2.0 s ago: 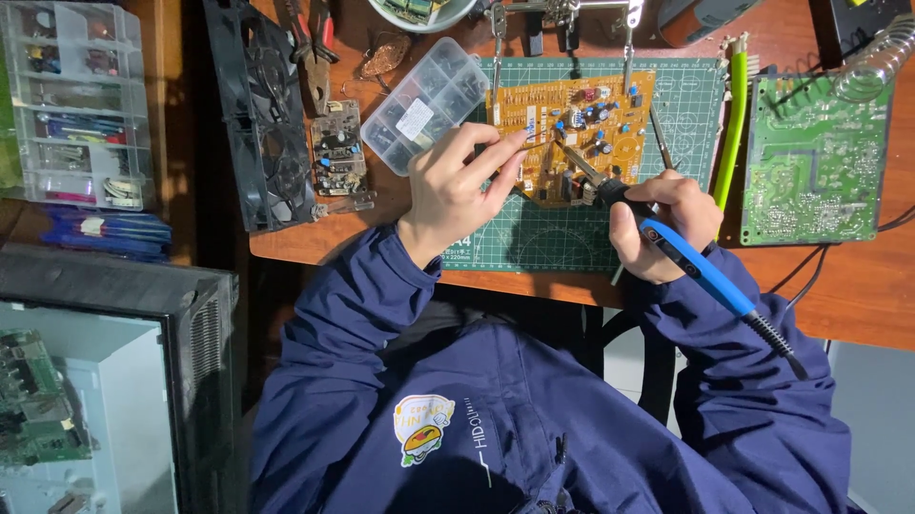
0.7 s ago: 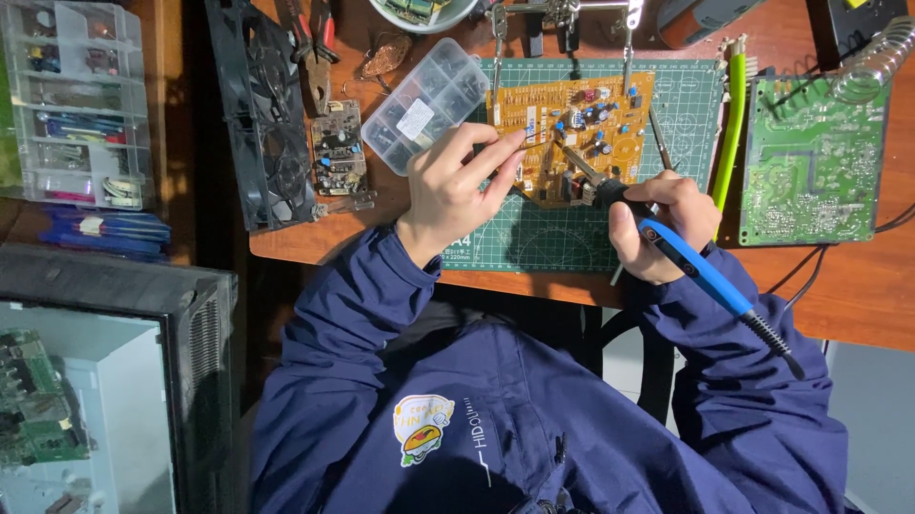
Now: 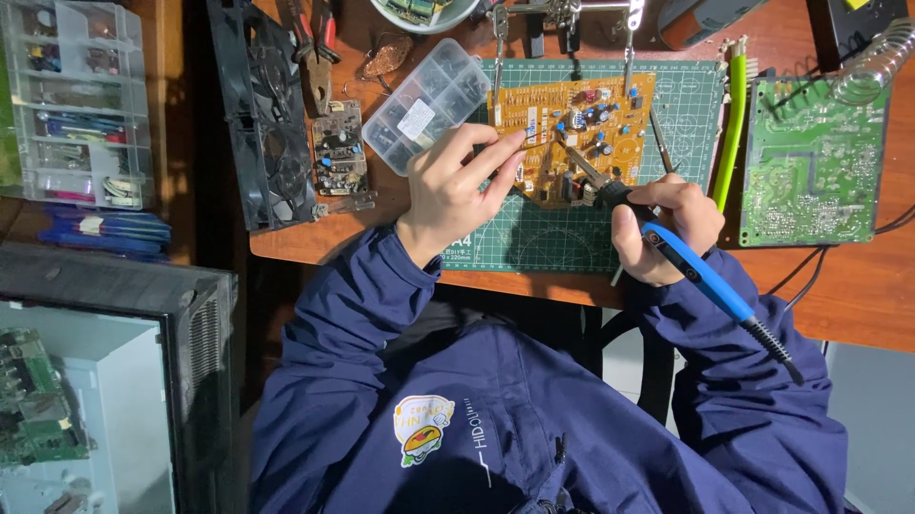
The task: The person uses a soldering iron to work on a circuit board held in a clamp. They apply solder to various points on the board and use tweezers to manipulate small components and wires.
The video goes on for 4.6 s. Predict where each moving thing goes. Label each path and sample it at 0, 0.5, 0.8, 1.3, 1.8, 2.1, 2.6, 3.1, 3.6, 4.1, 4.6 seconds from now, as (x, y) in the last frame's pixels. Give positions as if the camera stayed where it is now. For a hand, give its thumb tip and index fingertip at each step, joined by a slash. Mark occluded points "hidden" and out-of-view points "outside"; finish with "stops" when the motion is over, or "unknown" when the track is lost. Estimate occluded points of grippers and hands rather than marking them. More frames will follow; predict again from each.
blue soldering iron: (669, 248) (672, 248) (668, 245) (668, 245) (671, 245) (673, 248) (684, 248) (700, 260) (709, 268) stops
black curved tweezers: (523, 141) (522, 142) (523, 142) (521, 141) (523, 141) (520, 141) (519, 141) (513, 141) (543, 112) (535, 119) (536, 140)
left hand: (517, 149)/(525, 138) (516, 150)/(524, 138) (516, 150)/(524, 139) (516, 150)/(523, 138) (514, 149)/(522, 138) (514, 148)/(521, 136) (514, 149)/(520, 137) (508, 148)/(508, 132) (546, 119)/(522, 106) (551, 124)/(548, 98) (554, 126)/(547, 107)
right hand: (623, 207)/(633, 199) (625, 207)/(635, 200) (617, 204)/(628, 198) (619, 203)/(629, 197) (622, 204)/(632, 197) (626, 206)/(636, 198) (637, 209)/(645, 197) (645, 221)/(660, 216) (662, 228)/(673, 225) (656, 226)/(666, 227) (652, 224)/(662, 226)

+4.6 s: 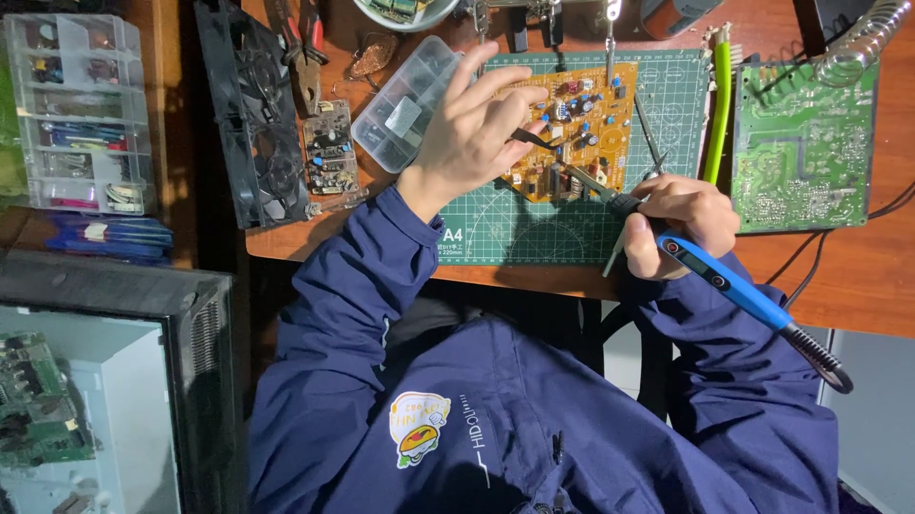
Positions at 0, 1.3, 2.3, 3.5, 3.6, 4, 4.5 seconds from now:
blue soldering iron: (689, 257) (696, 262) (699, 265) (673, 235) (672, 238) (655, 243) (647, 238)
black curved tweezers: (525, 136) (533, 128) (506, 119) (490, 125) (491, 124) (501, 122) (507, 123)
left hand: (542, 122)/(533, 103) (550, 135)/(533, 107) (531, 110)/(497, 121) (475, 141)/(495, 114) (480, 140)/(496, 113) (485, 139)/(507, 113) (497, 139)/(518, 114)
right hand: (638, 214)/(650, 217) (641, 217)/(653, 221) (641, 220)/(655, 221) (610, 198)/(615, 188) (614, 199)/(621, 189) (601, 204)/(611, 192) (597, 208)/(606, 199)

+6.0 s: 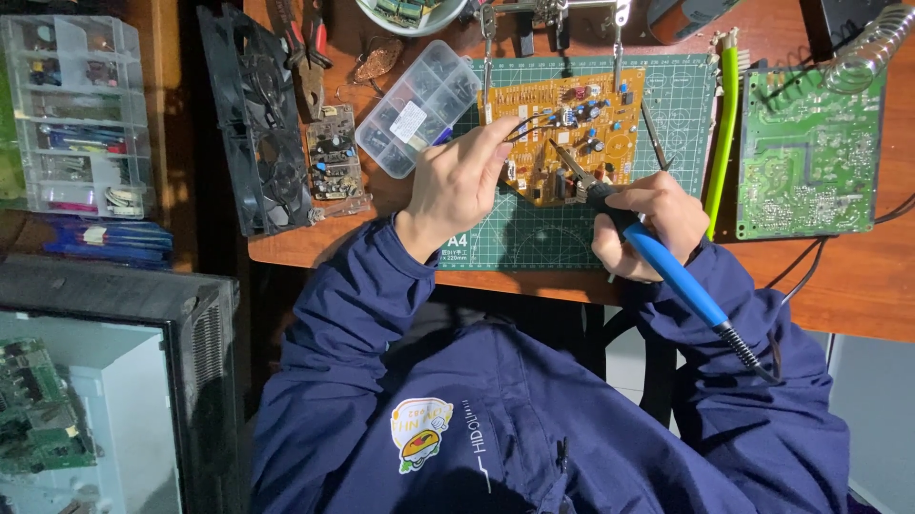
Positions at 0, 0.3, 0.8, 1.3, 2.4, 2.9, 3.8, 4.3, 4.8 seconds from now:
blue soldering iron: (650, 248) (648, 246) (641, 253) (683, 254) (710, 281) (717, 277) (705, 245) (672, 246) (661, 253)
black curved tweezers: (515, 130) (516, 131) (512, 127) (510, 128) (548, 227) (549, 223) (520, 139) stops
left hand: (503, 147)/(521, 123) (502, 147)/(522, 122) (499, 142)/(519, 116) (500, 144)/(510, 121) (547, 237)/(529, 234) (543, 235)/(538, 232) (512, 155)/(520, 138) stops
right hand: (601, 212)/(609, 203) (601, 213)/(610, 205) (595, 219)/(600, 209) (638, 217)/(649, 204) (650, 256)/(654, 238) (660, 246)/(667, 228) (670, 213)/(671, 199) (635, 206)/(639, 198) (622, 213)/(627, 205)

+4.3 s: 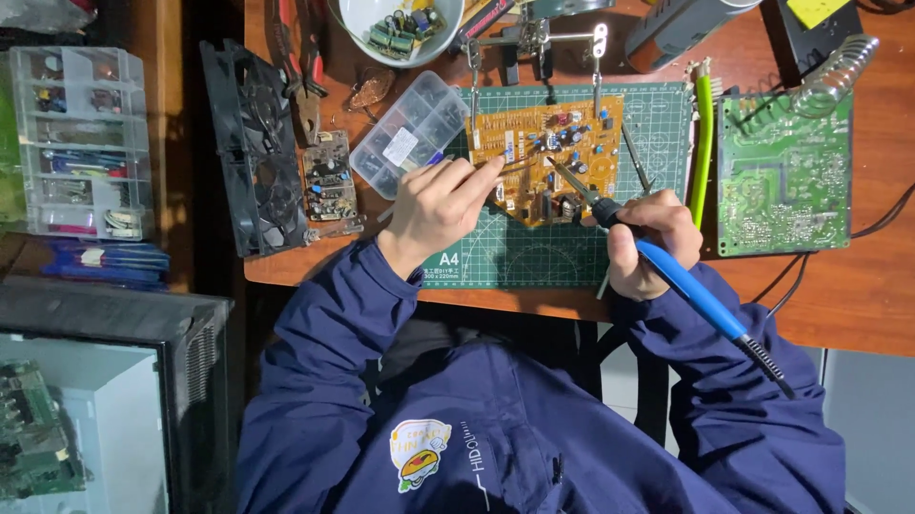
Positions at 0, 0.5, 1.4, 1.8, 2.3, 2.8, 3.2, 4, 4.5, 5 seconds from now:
blue soldering iron: (658, 261) (648, 268) (636, 269) (634, 268) (632, 266) (632, 265) (631, 264) (633, 265) stops
right hand: (621, 224)/(625, 216) (609, 230)/(614, 222) (592, 236)/(598, 222) (593, 232)/(598, 221) (592, 230)/(597, 222) (592, 228)/(597, 220) (591, 228)/(596, 220) (594, 227)/(599, 218) stops

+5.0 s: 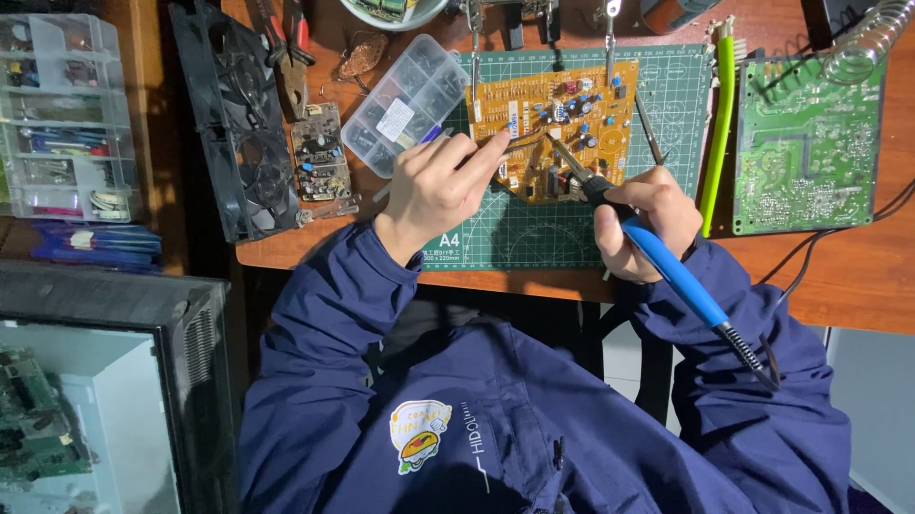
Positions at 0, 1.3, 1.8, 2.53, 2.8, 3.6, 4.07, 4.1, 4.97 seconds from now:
blue soldering iron: (648, 244) (654, 247) (662, 244) (671, 238) (671, 237) (676, 234) (671, 233) (671, 233) (665, 244)
right hand: (606, 207)/(609, 195) (609, 206)/(613, 195) (614, 201)/(618, 192) (616, 195)/(618, 185) (619, 195)/(622, 185) (623, 194)/(625, 185) (619, 191)/(622, 184) (619, 191)/(622, 184) (616, 198)/(617, 190)

